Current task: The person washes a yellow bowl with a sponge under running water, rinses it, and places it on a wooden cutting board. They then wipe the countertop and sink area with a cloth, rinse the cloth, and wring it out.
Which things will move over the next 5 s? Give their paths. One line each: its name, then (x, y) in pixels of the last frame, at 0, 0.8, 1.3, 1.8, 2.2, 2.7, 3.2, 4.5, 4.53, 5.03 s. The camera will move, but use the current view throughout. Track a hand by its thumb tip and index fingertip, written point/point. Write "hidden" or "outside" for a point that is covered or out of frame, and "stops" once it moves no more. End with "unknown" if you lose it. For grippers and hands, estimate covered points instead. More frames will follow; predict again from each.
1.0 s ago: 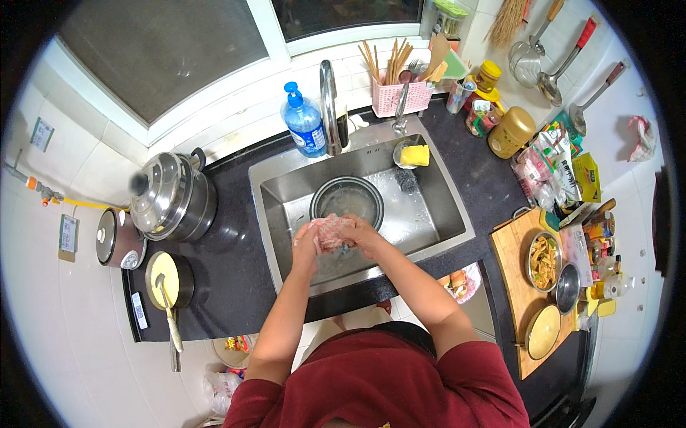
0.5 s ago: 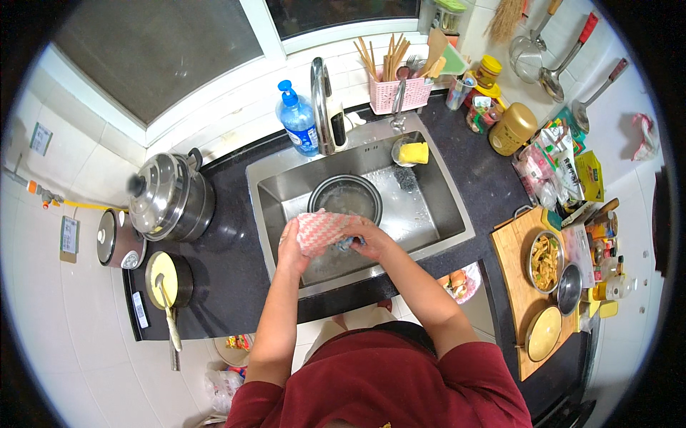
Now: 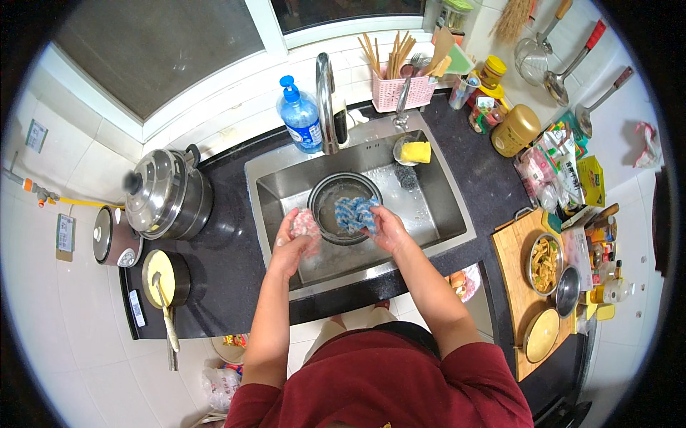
pink and white striped cloth: (305, 226) (337, 239) (332, 235) (325, 233) (326, 231) (327, 228) hidden (337, 214) (337, 216) (331, 213)
blue and white zigzag cloth: (355, 213) (337, 213) (333, 262) (333, 206) (330, 210) (329, 252) (325, 250) (347, 241) (346, 241) (363, 237)
left hand: (310, 238)/(298, 210) (340, 237)/(328, 197) (317, 227)/(323, 221) (315, 224)/(313, 220) (340, 221)/(342, 220) (304, 196)/(310, 201) (324, 200)/(322, 202) (324, 220)/(320, 206) (324, 220)/(321, 207) (303, 198)/(309, 199)
right hand: (371, 207)/(364, 207) (330, 221)/(330, 217) (341, 218)/(335, 212) (341, 205)/(333, 209) (336, 207)/(327, 212) (339, 203)/(331, 208) (326, 214)/(320, 217) (338, 204)/(335, 200) (338, 205)/(335, 201) (356, 206)/(355, 203)

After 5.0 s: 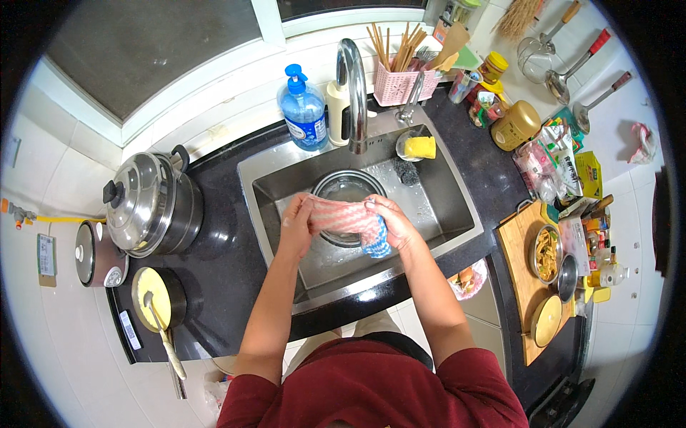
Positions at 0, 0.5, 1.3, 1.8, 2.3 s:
pink and white striped cloth: (341, 216) (327, 243) (315, 201) (326, 205) hidden
blue and white zigzag cloth: (376, 240) (365, 219) (344, 219) (327, 231) (342, 219)
left hand: (310, 201)/(316, 202) (311, 218)/(319, 216) (310, 209)/(310, 209) (310, 207)/(309, 210) (328, 211)/(325, 209)
right hand: (367, 207)/(365, 204) (386, 205)/(374, 190) (374, 222)/(366, 203) (341, 223)/(337, 210) (347, 206)/(331, 207)

